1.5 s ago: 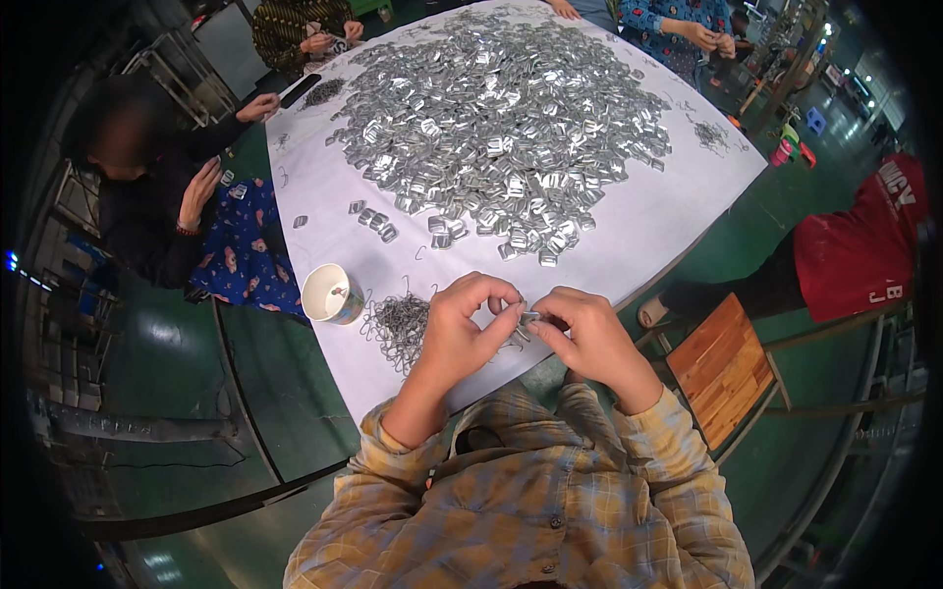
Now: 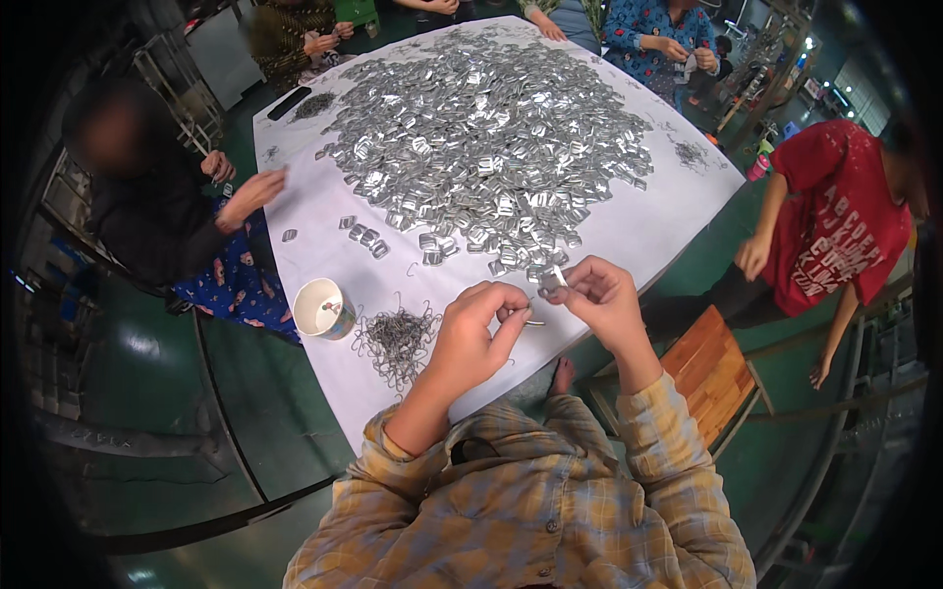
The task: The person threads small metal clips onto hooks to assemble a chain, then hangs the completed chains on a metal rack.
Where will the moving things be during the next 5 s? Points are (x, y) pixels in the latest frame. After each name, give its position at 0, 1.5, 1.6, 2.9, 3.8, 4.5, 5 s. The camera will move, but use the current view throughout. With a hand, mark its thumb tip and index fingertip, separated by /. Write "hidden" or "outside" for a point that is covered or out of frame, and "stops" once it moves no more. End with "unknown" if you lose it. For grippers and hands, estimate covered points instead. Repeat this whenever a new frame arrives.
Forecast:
chain of metal clips and hooks: (532, 322) (627, 381) (624, 379) (584, 371) (550, 381) (550, 388) (551, 393)
handful of silver clips: hidden (470, 240) (462, 238) (513, 285) stops
wire S-hook: hidden hidden hidden (428, 322) (540, 370) hidden hidden
left hand: (523, 314)/(521, 306) (475, 255)/(463, 221) (479, 252)/(465, 217) (430, 338)/(429, 336) (532, 375)/(533, 368) (537, 390)/(546, 383) (541, 391)/(545, 384)
right hand: (558, 293)/(564, 289) (638, 384)/(642, 378) (636, 383)/(640, 378) (600, 373)/(604, 368) (565, 383)/(571, 376) (545, 338)/(550, 322) (533, 330)/(538, 315)

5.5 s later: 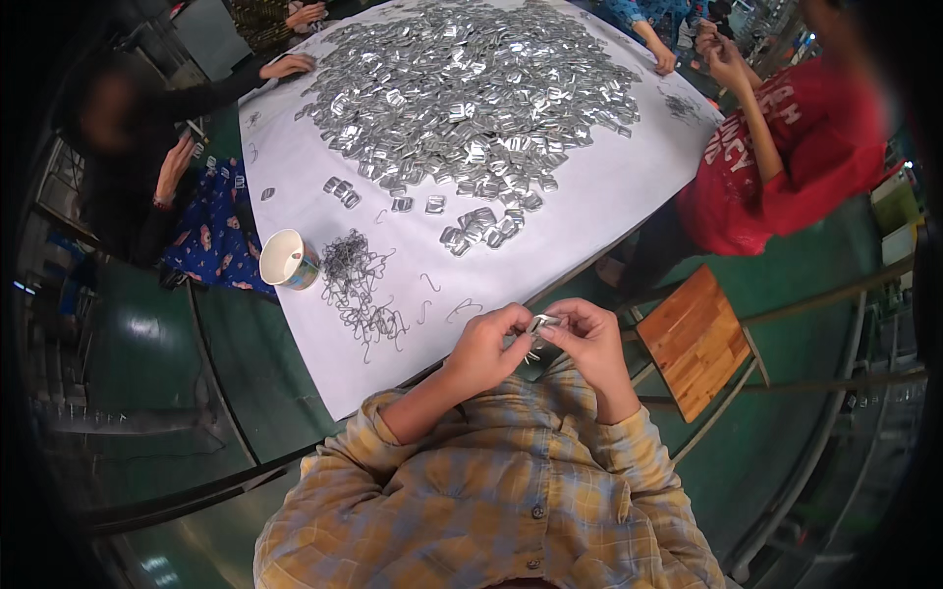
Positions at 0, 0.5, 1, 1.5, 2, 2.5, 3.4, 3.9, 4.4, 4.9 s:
chain of metal clips and hooks: (530, 350) (535, 347) (518, 347) (540, 339) (524, 330) (529, 336) (526, 336) (522, 350) (526, 342) (521, 334)
silver metal clip: hidden hidden hidden hidden hidden hidden hidden (496, 237) (522, 258) (533, 306)
wire S-hook: (429, 281) (429, 281) (429, 281) (437, 284) (512, 292) (528, 329) hidden hidden hidden hidden
left hand: (527, 336)/(527, 327) (525, 352)/(526, 343) (496, 339)/(501, 331) (423, 293)/(422, 291) (498, 293)/(498, 286) (516, 326)/(523, 321) (518, 327)/(518, 322) (516, 336)/(516, 329) (522, 332)/(521, 325) (519, 323)/(518, 316)
right hand: (541, 331)/(544, 314) (540, 341)/(542, 325) (533, 346)/(535, 334) (544, 336)/(547, 326) (537, 328)/(540, 316) (534, 340)/(534, 327) (542, 313)/(538, 295) (502, 248)/(498, 243) (528, 261)/(529, 254) (537, 317)/(532, 303)

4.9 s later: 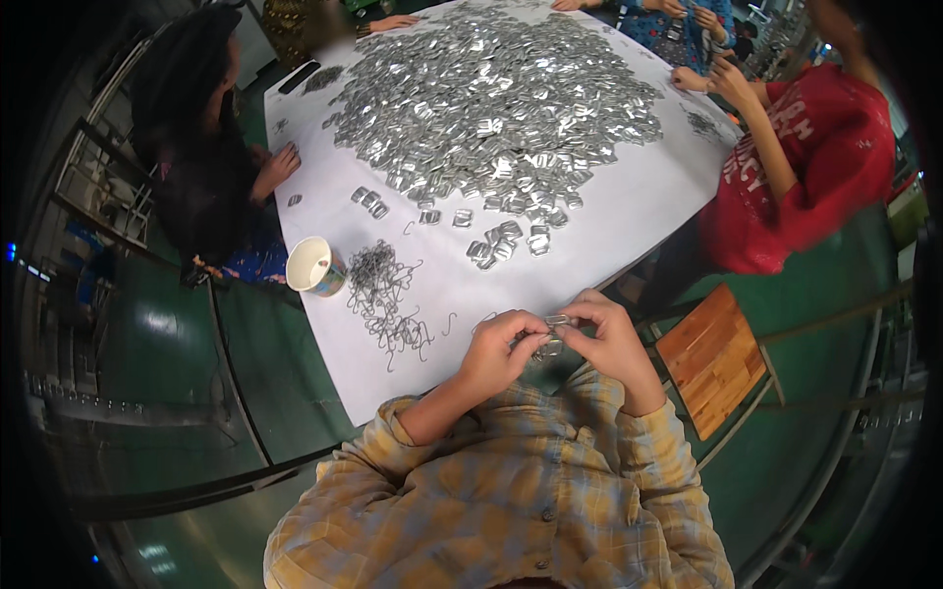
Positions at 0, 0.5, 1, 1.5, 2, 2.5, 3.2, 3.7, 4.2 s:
chain of metal clips and hooks: (544, 348) (536, 360) (546, 357) (546, 337) (554, 337) (548, 328) (544, 340) (538, 343) (546, 342)
silver metal clip: (538, 243) (538, 243) (538, 243) (538, 243) (538, 243) (538, 243) (539, 245) (555, 279) (550, 324)
wire S-hook: (449, 324) (449, 324) (449, 324) (452, 317) (480, 301) (543, 318) hidden hidden hidden
left hand: (542, 337)/(542, 330) (537, 346)/(537, 339) (540, 351)/(540, 346) (450, 324)/(442, 324) (471, 311)/(469, 310) (535, 328)/(534, 321) (534, 339)/(533, 335) (532, 333)/(529, 328) (541, 343)/(538, 335)
right hand: (561, 332)/(556, 317) (558, 336)/(559, 325) (557, 343)/(556, 329) (560, 341)/(555, 329) (563, 337)/(560, 325) (552, 336)/(552, 325) (547, 269)/(544, 241) (548, 289)/(552, 283) (553, 339)/(558, 323)

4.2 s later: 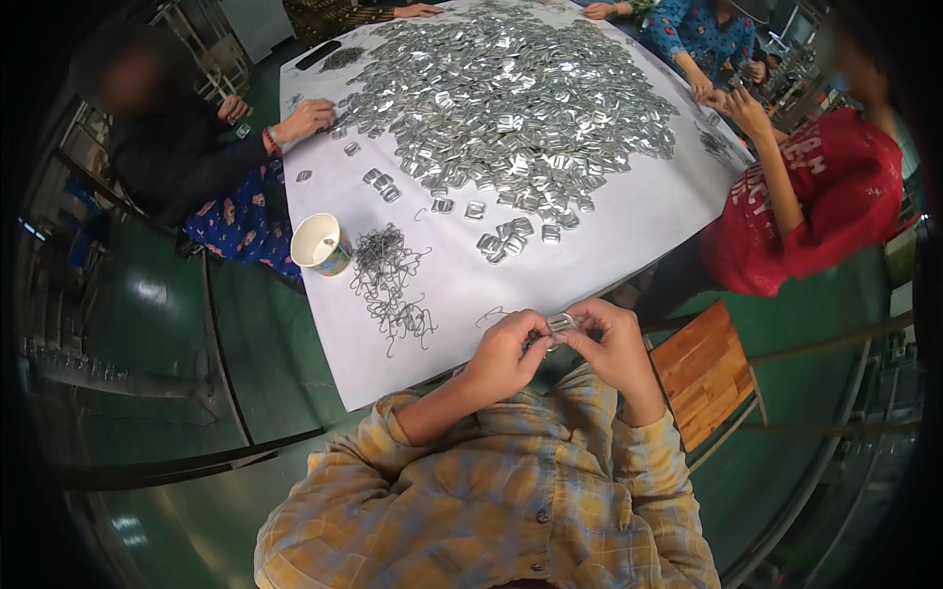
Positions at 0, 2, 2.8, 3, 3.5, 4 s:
silver metal clip: (551, 233) (551, 233) (551, 233) (551, 233) (551, 236) (555, 271)
wire S-hook: hidden (504, 293) (554, 328) (551, 337) hidden hidden
left hand: (545, 341)/(544, 333) (492, 295)/(494, 288) (548, 338)/(552, 334) stops
right hand: (559, 338)/(564, 323) (557, 340)/(560, 328) (555, 355)/(552, 339) (552, 353)/(552, 340) (548, 257)/(553, 237) (551, 281)/(555, 269)

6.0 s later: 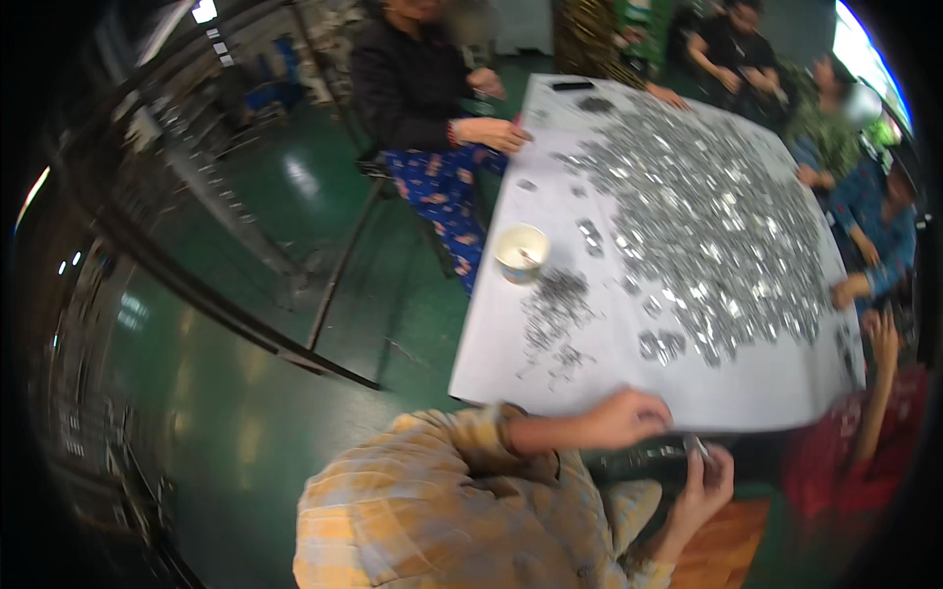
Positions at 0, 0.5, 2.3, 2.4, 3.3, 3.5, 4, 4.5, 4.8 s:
chain of metal clips and hooks: (670, 452) (671, 446) (664, 444) (665, 444) (658, 442) (658, 441) (650, 447) (659, 445) (647, 450)
wire S-hook: hidden hidden hidden hidden (587, 329) (599, 344) (667, 410) (659, 436) hidden
left hand: (657, 426)/(664, 420) (576, 344)/(577, 341) (560, 352)/(560, 347) (558, 356)/(557, 351) (572, 338)/(583, 328) (584, 345)/(596, 338) (652, 409)/(657, 408) (648, 428)/(662, 429) (644, 428)/(663, 416)
right hand: (695, 454)/(706, 446) (689, 455)/(700, 450) (680, 451)/(692, 445) (680, 451)/(691, 445) (669, 446)/(679, 440) (667, 443)/(677, 438) (664, 446)/(674, 439) (662, 448)/(673, 439) (652, 454)/(663, 442)

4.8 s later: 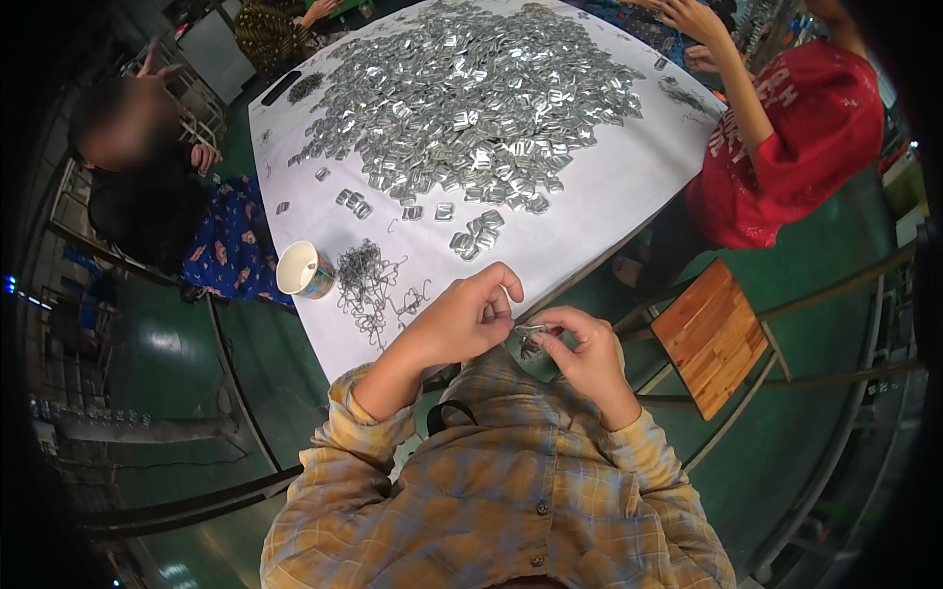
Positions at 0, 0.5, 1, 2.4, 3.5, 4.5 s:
wire S-hook: hidden hidden hidden hidden (426, 270) (514, 316)
left hand: (507, 324)/(512, 301) (524, 338)/(532, 320) (528, 340)/(533, 334) (539, 335)/(537, 321) (423, 265)/(424, 263) (510, 323)/(507, 320)
right hand: (538, 337)/(537, 319) (532, 336)/(538, 324) (513, 267)/(514, 246) (555, 324)/(564, 305) (548, 321)/(556, 302) (529, 286)/(528, 276)

